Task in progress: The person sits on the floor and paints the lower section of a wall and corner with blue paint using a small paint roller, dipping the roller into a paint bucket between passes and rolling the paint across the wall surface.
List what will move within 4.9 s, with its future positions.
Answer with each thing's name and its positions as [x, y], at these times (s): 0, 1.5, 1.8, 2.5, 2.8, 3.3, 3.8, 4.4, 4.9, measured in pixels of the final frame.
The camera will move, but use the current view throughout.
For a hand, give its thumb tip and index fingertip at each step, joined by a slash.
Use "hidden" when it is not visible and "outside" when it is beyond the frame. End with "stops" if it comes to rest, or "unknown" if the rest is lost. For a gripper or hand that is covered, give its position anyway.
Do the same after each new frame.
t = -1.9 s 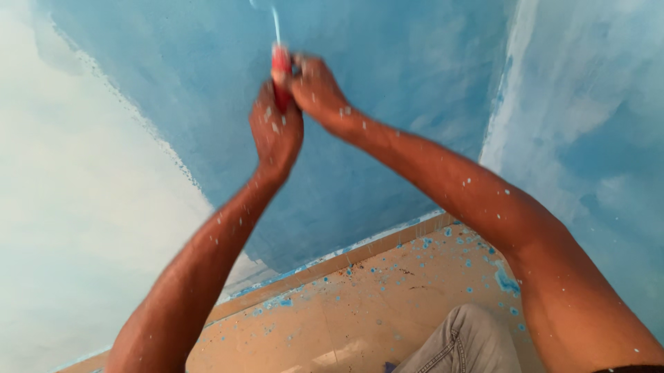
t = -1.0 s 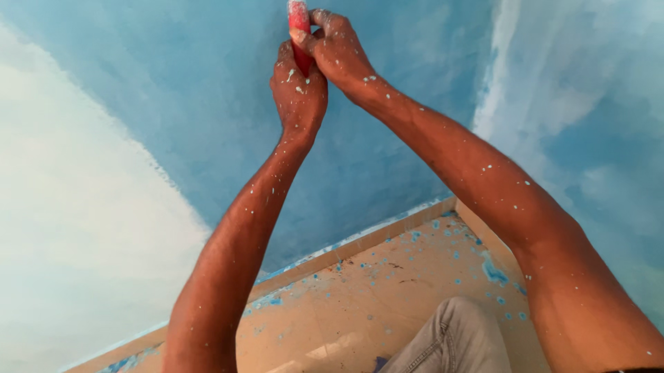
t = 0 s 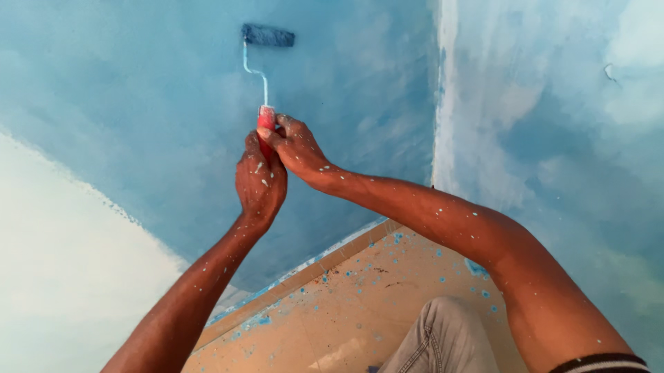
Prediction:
small paint roller with red handle: [267, 107] [322, 56] outside [359, 2] [345, 79] [367, 43] [382, 12] [370, 13] [333, 57]
left hand: [272, 139]/[262, 125] [329, 101]/[322, 84] [355, 11]/[357, 5] [365, 16]/[368, 8] [346, 124]/[342, 103] [370, 93]/[366, 71] [381, 50]/[380, 30] [362, 46]/[363, 26] [316, 95]/[327, 75]
right hand: [258, 121]/[260, 119] [317, 78]/[316, 78] outside outside [342, 94]/[338, 92] [360, 71]/[359, 66] [382, 17]/[379, 24] [367, 19]/[360, 36] [322, 69]/[313, 80]

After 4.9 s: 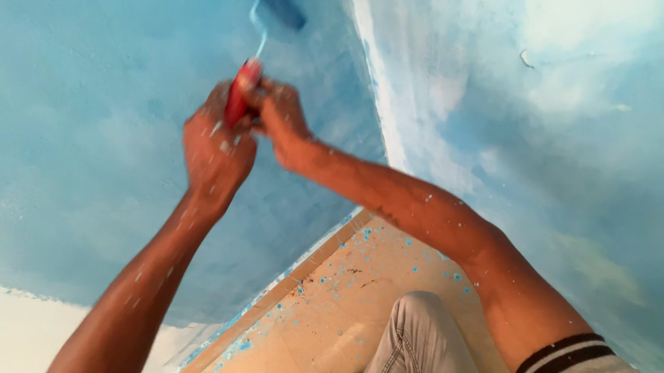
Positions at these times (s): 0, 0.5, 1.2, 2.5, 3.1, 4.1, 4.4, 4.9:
small paint roller with red handle: [253, 63] [258, 83] [272, 112] [311, 122] [336, 113] [334, 151] [326, 136] [322, 161]
left hand: [240, 111]/[247, 86] [248, 129]/[249, 102] [264, 159]/[260, 122] [306, 172]/[294, 134] [335, 164]/[320, 130] [348, 179]/[340, 163] [342, 166]/[335, 153] [337, 185]/[327, 169]
right hand: [246, 77]/[240, 89] [253, 95]/[250, 108] [268, 125]/[262, 131] [307, 135]/[301, 136] [333, 126]/[325, 127] [337, 165]/[332, 153] [330, 152]/[324, 142] [323, 172]/[317, 160]

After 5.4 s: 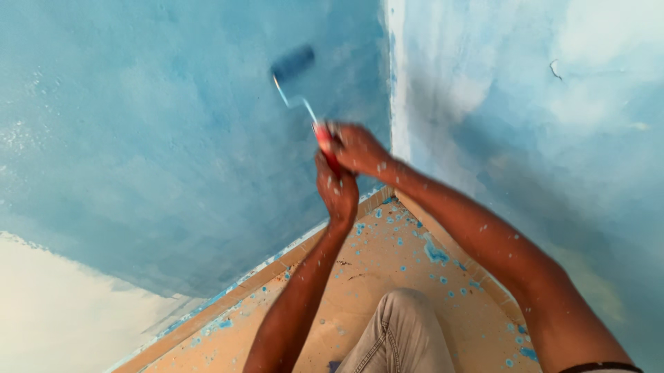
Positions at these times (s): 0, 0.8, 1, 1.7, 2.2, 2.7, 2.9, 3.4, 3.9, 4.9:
small paint roller with red handle: [319, 124] [312, 154] [315, 135] [330, 132] [319, 168] [321, 148] [303, 150] [318, 146] [351, 123] [299, 130]
left hand: [339, 160]/[334, 146] [316, 189]/[306, 168] [316, 173]/[308, 157] [330, 176]/[319, 153] [322, 204]/[311, 182] [318, 188]/[309, 154] [299, 186]/[292, 155] [314, 180]/[308, 146] [345, 159]/[335, 129] [291, 167]/[286, 133]
right hand: [324, 143]/[317, 132] [308, 168]/[306, 155] [312, 151]/[309, 141] [325, 149]/[323, 139] [317, 180]/[314, 170] [317, 161]/[314, 154] [300, 161]/[293, 158] [316, 153]/[308, 154] [347, 134]/[336, 134] [297, 141]/[288, 140]

